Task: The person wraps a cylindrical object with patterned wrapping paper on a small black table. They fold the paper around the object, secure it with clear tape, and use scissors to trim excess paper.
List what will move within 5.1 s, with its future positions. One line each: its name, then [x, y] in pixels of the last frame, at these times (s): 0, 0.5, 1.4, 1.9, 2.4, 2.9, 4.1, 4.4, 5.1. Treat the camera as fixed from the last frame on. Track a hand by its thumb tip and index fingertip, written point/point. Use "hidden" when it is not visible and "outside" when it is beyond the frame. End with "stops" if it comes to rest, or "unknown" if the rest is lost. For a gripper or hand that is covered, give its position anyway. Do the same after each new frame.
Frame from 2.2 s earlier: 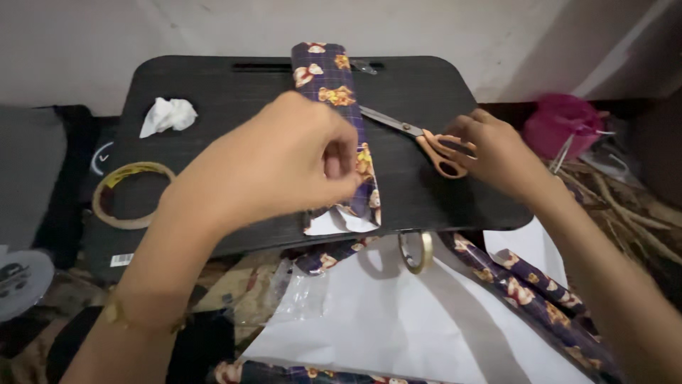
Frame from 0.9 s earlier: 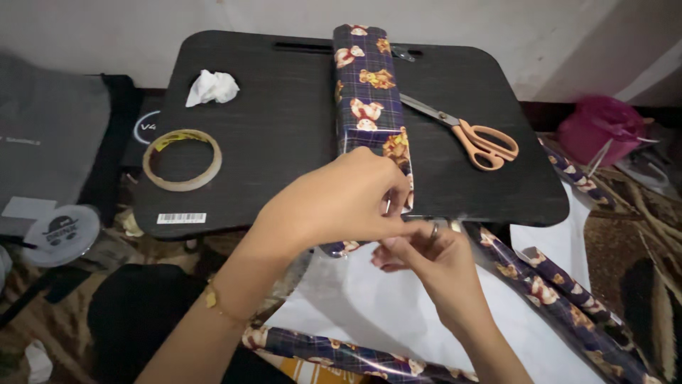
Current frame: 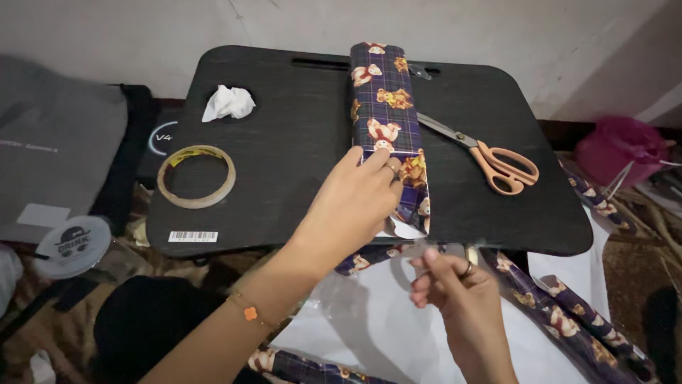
cylinder wrapped in teddy bear paper: [388, 137] [387, 134] [392, 139] [390, 143] [383, 141] [382, 141] [384, 146] [384, 146] [375, 149]
strip of clear tape: [422, 247] [427, 205] hidden hidden hidden hidden hidden hidden hidden
left hand: [380, 205]/[386, 192] [389, 207]/[383, 201] [390, 206]/[390, 200] [382, 243]/[390, 229] [390, 229]/[392, 205] [401, 228]/[400, 213] [422, 218]/[420, 217] [425, 219]/[421, 212] [414, 307]/[417, 259]
right hand: [434, 255]/[417, 266] [441, 214]/[428, 224] [384, 276]/[387, 269] [366, 300]/[367, 284] [361, 310]/[367, 296] [358, 315]/[365, 296] [383, 77]/[361, 68] [375, 84]/[361, 76] [386, 71]/[366, 67]

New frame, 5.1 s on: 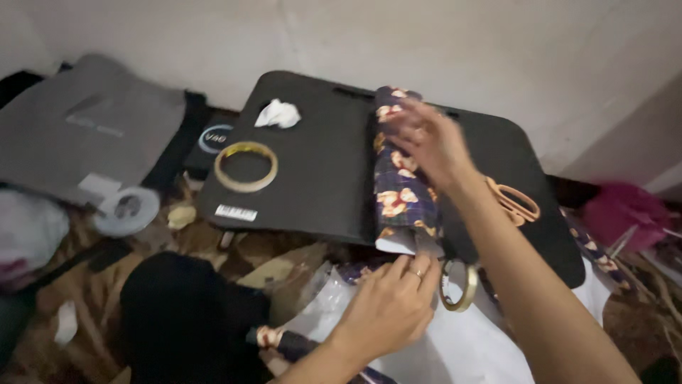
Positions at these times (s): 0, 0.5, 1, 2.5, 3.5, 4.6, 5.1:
cylinder wrapped in teddy bear paper: [405, 171] [405, 167] [418, 176] [424, 179] [419, 177] [419, 184] [417, 178]
strip of clear tape: hidden [448, 241] [405, 241] hidden hidden hidden hidden
left hand: [429, 305]/[436, 263] [398, 288]/[400, 252] [404, 306]/[400, 285] [399, 277]/[402, 259] [407, 259]/[407, 220] [402, 264]/[404, 224] [417, 306]/[413, 303]
right hand: [423, 108]/[406, 103] [471, 247]/[456, 256] [413, 242]/[401, 242] [409, 232]/[397, 229] [416, 226]/[405, 211] [429, 269]/[404, 264] [422, 327]/[404, 319]

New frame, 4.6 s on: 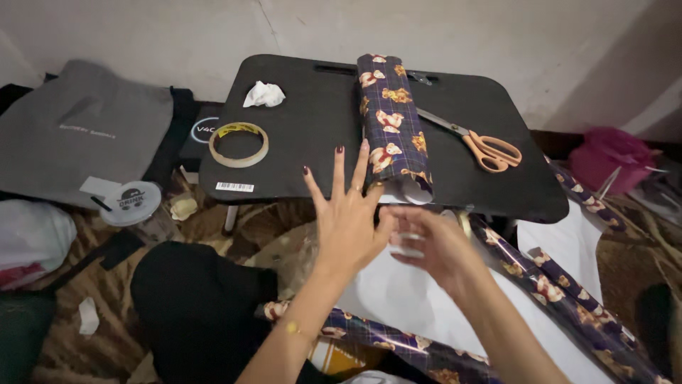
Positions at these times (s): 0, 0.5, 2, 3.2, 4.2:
strip of clear tape: hidden hidden [438, 237] [388, 206] hidden
left hand: [386, 207]/[385, 171] [399, 238]/[398, 240] [400, 219]/[405, 193] [386, 220]/[389, 200] [375, 230]/[390, 199]
right hand: [414, 214]/[391, 213] [408, 261]/[392, 258] [442, 253]/[435, 253] [391, 192]/[387, 198] [403, 178]/[405, 180]

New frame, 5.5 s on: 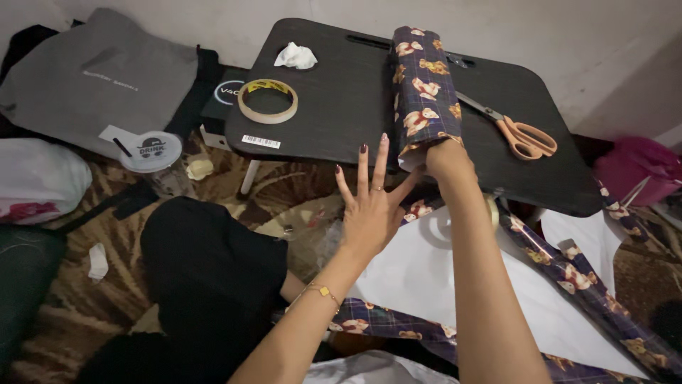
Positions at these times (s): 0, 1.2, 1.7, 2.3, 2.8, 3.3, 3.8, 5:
cylinder wrapped in teddy bear paper: [426, 98] [423, 87] [421, 88] [420, 89] [423, 88] [415, 82] stops
left hand: [397, 206]/[423, 168] [416, 201]/[423, 163] [413, 201]/[426, 148] [415, 205]/[420, 150] [419, 201]/[423, 154] [406, 194]/[409, 161] [405, 191]/[406, 174] [402, 201]/[421, 162]
right hand: [430, 157]/[436, 152] [429, 147]/[436, 151] [431, 150]/[439, 157] [424, 148]/[440, 154] [434, 140]/[443, 149] [428, 137]/[431, 124] [422, 148]/[423, 144] [422, 148]/[425, 142]

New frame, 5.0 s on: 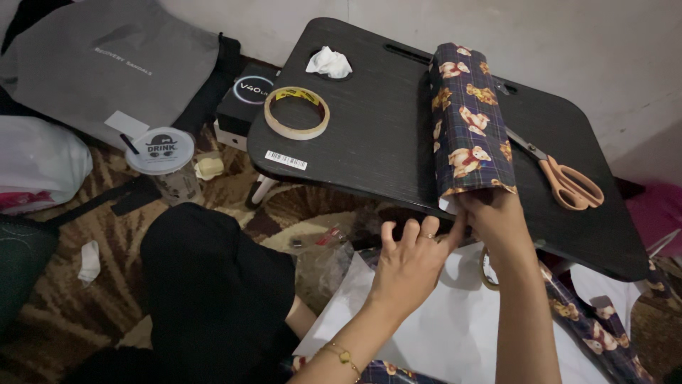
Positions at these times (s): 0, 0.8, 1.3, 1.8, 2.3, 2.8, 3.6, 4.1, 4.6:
cylinder wrapped in teddy bear paper: [470, 126] [470, 126] [468, 127] [468, 126] [471, 128] [468, 134] [474, 138] [482, 140] [474, 144]
left hand: [434, 250]/[463, 213] [432, 251]/[460, 215] [442, 264]/[459, 222] [442, 259]/[446, 218] [434, 252]/[446, 214] [434, 256]/[444, 229] [427, 255]/[444, 226] [432, 270]/[435, 248] [426, 267]/[426, 234]
right hand: [461, 194]/[465, 187] [456, 200]/[465, 181] [457, 205]/[461, 190] [453, 205]/[460, 190] [453, 203]/[460, 193] [450, 194]/[464, 189] [467, 234]/[463, 211] [438, 219]/[440, 196] [424, 225]/[419, 210]

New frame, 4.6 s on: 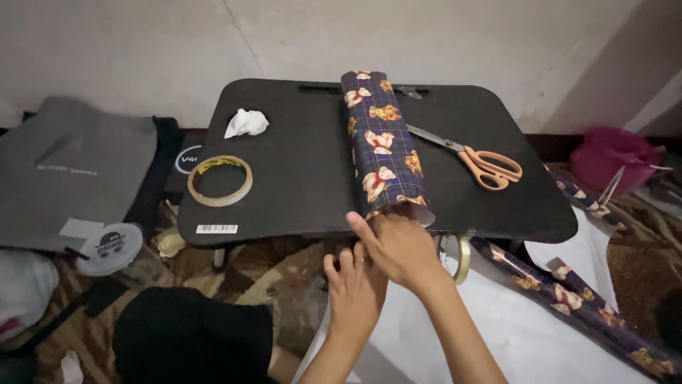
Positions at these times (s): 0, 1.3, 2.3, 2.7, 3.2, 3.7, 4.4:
cylinder wrapped in teddy bear paper: [384, 147] [370, 139] [363, 152] [359, 71] [365, 48] [364, 39] [365, 117]
left hand: [378, 271]/[369, 240] [354, 197]/[340, 144] [353, 123]/[352, 123] [359, 70]/[331, 16] [353, 17]/outside outside [352, 170]/[338, 83]
right hand: [358, 234]/[354, 220] [401, 200]/[402, 149] [374, 140]/[382, 132] [365, 108]/[396, 54] [365, 84]/[388, 30] [359, 37]/outside [368, 152]/[371, 114]

